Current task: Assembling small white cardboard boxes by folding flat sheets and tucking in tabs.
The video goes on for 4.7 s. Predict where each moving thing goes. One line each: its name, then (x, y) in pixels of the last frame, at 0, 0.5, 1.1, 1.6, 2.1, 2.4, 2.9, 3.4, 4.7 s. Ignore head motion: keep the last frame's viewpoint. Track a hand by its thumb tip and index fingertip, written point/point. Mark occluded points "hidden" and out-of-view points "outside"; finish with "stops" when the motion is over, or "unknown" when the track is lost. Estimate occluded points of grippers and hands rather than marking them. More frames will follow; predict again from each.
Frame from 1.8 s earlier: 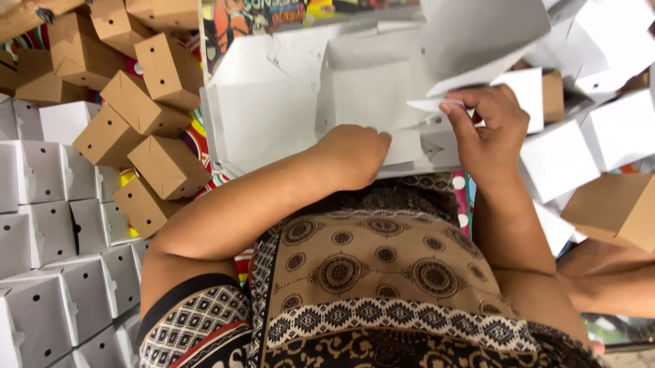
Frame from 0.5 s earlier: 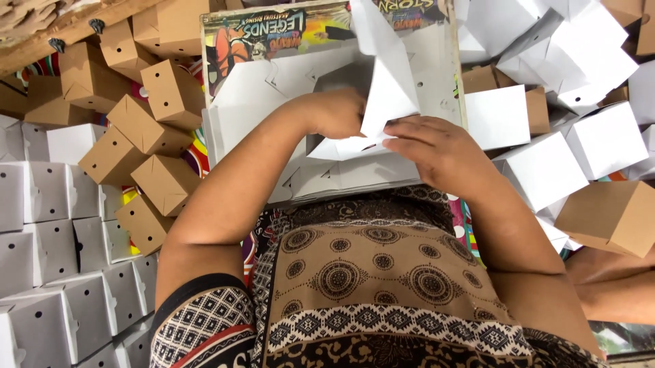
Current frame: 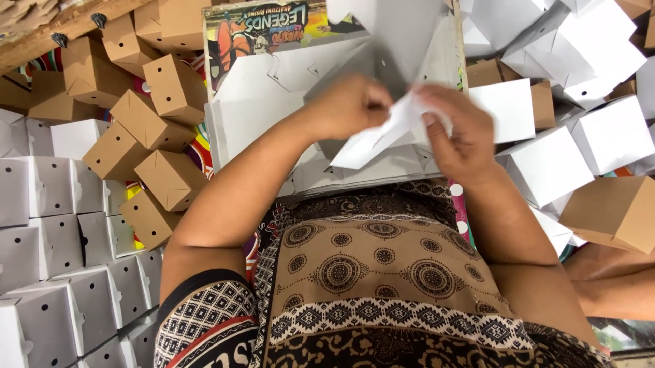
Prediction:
white cardboard box: (384, 87) (359, 62) (337, 71) (344, 78) (343, 102) (371, 126) (364, 116) (365, 107) (360, 103)
left hand: (382, 119)/(389, 114) (350, 74)/(346, 71) (336, 79)/(326, 83) (368, 93)/(364, 90) (332, 116)/(348, 79) (400, 187)/(403, 167) (315, 142)/(302, 109) (322, 127)/(313, 102) (339, 143)/(337, 115)
right hand: (431, 117)/(420, 101) (388, 102)/(392, 120) (412, 101)/(406, 104) (409, 90)/(410, 93) (401, 87)/(405, 96) (408, 138)/(411, 113) (417, 121)/(416, 91) (411, 114)/(402, 103) (389, 137)/(381, 108)

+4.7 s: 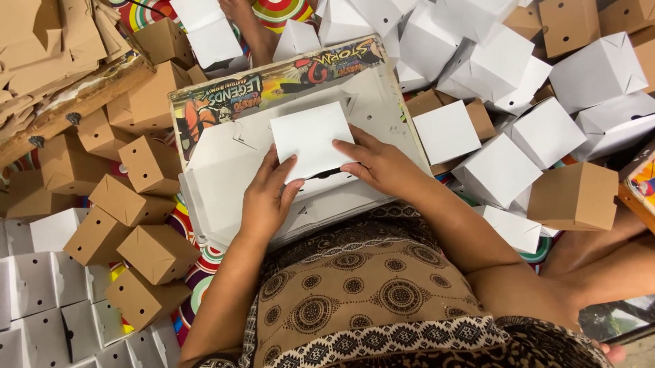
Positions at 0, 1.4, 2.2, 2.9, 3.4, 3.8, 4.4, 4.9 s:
white cardboard box: (251, 164) (251, 164) (313, 144) (303, 149) (299, 154) (296, 152) (286, 122) (288, 126)
left hand: (302, 181)/(295, 157) (327, 214)/(325, 180) (313, 188)/(314, 179) (312, 165)/(320, 171) (326, 164)/(336, 171) (334, 169)/(343, 170) (249, 116)/(248, 108) (301, 138)/(289, 137)
right hand: (345, 167)/(333, 144) (515, 78)/(503, 69) (426, 147)/(425, 146) (406, 145)/(412, 137) (368, 154)/(358, 159) (363, 157)/(348, 160) (337, 171)/(343, 146) (325, 137)/(321, 141)

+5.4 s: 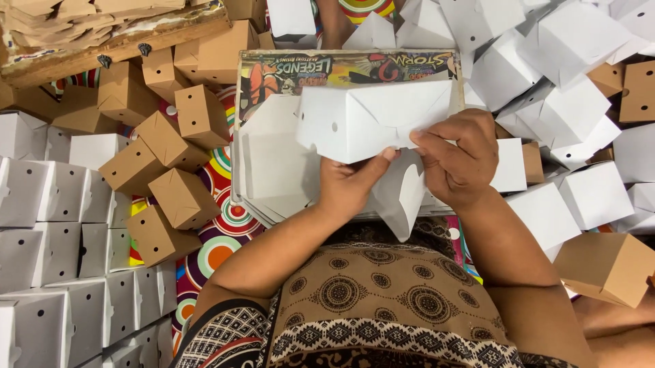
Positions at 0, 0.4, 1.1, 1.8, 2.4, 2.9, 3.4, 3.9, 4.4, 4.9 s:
white cardboard box: (377, 128) (381, 112) (423, 151) (418, 139) (389, 135) (387, 101) (361, 94) (365, 102) (357, 113) (376, 157)
left hand: (391, 152)/(378, 128) (413, 180)/(415, 129) (376, 196)/(392, 179) (382, 162)/(387, 170) (413, 162)/(414, 159) (380, 94)/(384, 82) (345, 87)/(334, 85) (376, 98)/(363, 104) (402, 121)/(383, 100) (395, 242)/(383, 231)
right hand: (419, 136)/(406, 136) (442, 106)/(442, 92) (532, 136)/(524, 127) (454, 168)/(454, 166) (424, 154)/(416, 154) (395, 137)/(405, 151) (451, 132)/(449, 140) (417, 125)/(417, 137) (402, 125)/(407, 123) (414, 166)/(424, 156)

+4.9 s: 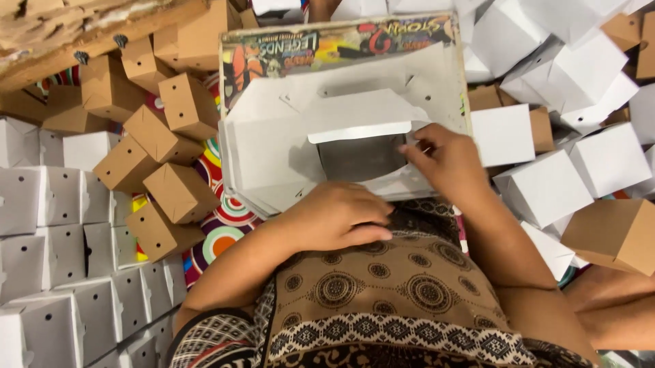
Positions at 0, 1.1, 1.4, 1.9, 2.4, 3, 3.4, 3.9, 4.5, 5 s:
white cardboard box: (366, 143) (367, 134) (368, 129) (361, 127) (371, 126) (364, 124) (419, 110) hidden hidden hidden
white cardboard box: (297, 143) (297, 143) (297, 143) (297, 143) (297, 143) (297, 143) (297, 143) (297, 143) (347, 123) (347, 119)
left hand: (390, 230)/(378, 219) (315, 156)/(315, 138) (321, 144)/(308, 110) (315, 150)/(321, 115) (320, 197)/(317, 129) (325, 169)/(334, 155) (329, 184)/(332, 148) (352, 198)/(356, 162) (356, 178)/(361, 167) (325, 133)/(331, 129)
right hand: (407, 148)/(417, 137) (401, 139)/(408, 110) (405, 126)/(407, 93) (395, 137)/(390, 102) (394, 170)/(388, 120) (400, 145)/(408, 111) (478, 93)/(467, 84) (509, 123)/(499, 99) (475, 188)/(459, 157) (474, 190)/(458, 158)

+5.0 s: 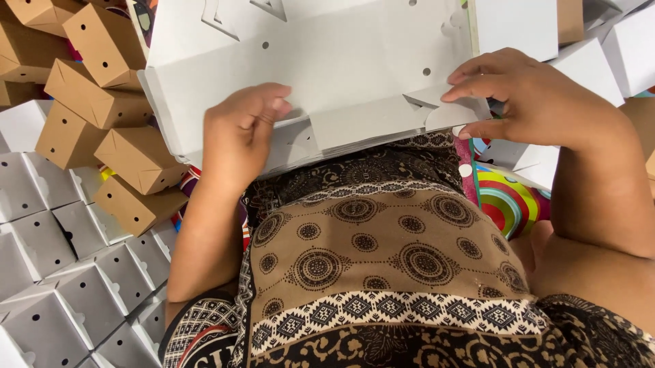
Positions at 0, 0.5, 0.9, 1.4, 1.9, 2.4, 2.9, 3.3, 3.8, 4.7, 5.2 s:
white cardboard box: (312, 66) (311, 87) (310, 82) (311, 82) (327, 48) (314, 34) (317, 30) (390, 50) (366, 49) (348, 49) (379, 59)
left hand: (278, 101)/(285, 94) (353, 181)/(353, 136) (325, 118)/(331, 120) (344, 117)/(355, 127) (283, 13)/(293, 11) (276, 76)/(268, 69) (364, 105)/(336, 44) (332, 140)/(343, 113) (336, 133)/(338, 128) (335, 107)/(369, 86) (333, 111)/(360, 98)
right hand: (473, 137)/(452, 101) (455, 83)/(462, 81) (451, 84)/(461, 83) (394, 92)/(383, 104) (373, 113)/(385, 89) (361, 99)/(354, 102) (378, 26)/(372, 30) unknown

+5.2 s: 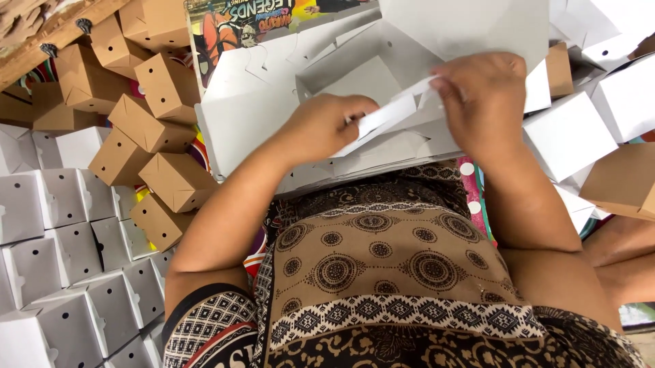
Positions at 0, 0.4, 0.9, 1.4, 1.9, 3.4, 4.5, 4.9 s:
white cardboard box: (394, 87) (390, 82) (381, 84) (377, 59) (327, 45) (300, 66) (355, 92) (358, 84)
left hand: (352, 127)/(377, 117) (352, 113)/(372, 109) (376, 131)/(376, 129) (367, 53)/(373, 49) (331, 63)/(325, 47) (349, 82)/(345, 79) (297, 103)/(293, 79) (313, 116)/(313, 90)
right hand: (436, 79)/(437, 71) (411, 84)/(410, 87) (397, 115)/(382, 118) (411, 122)/(417, 113) (390, 61)/(396, 75) (361, 58)/(364, 52) (409, 68)/(404, 70) (404, 85)/(394, 83)

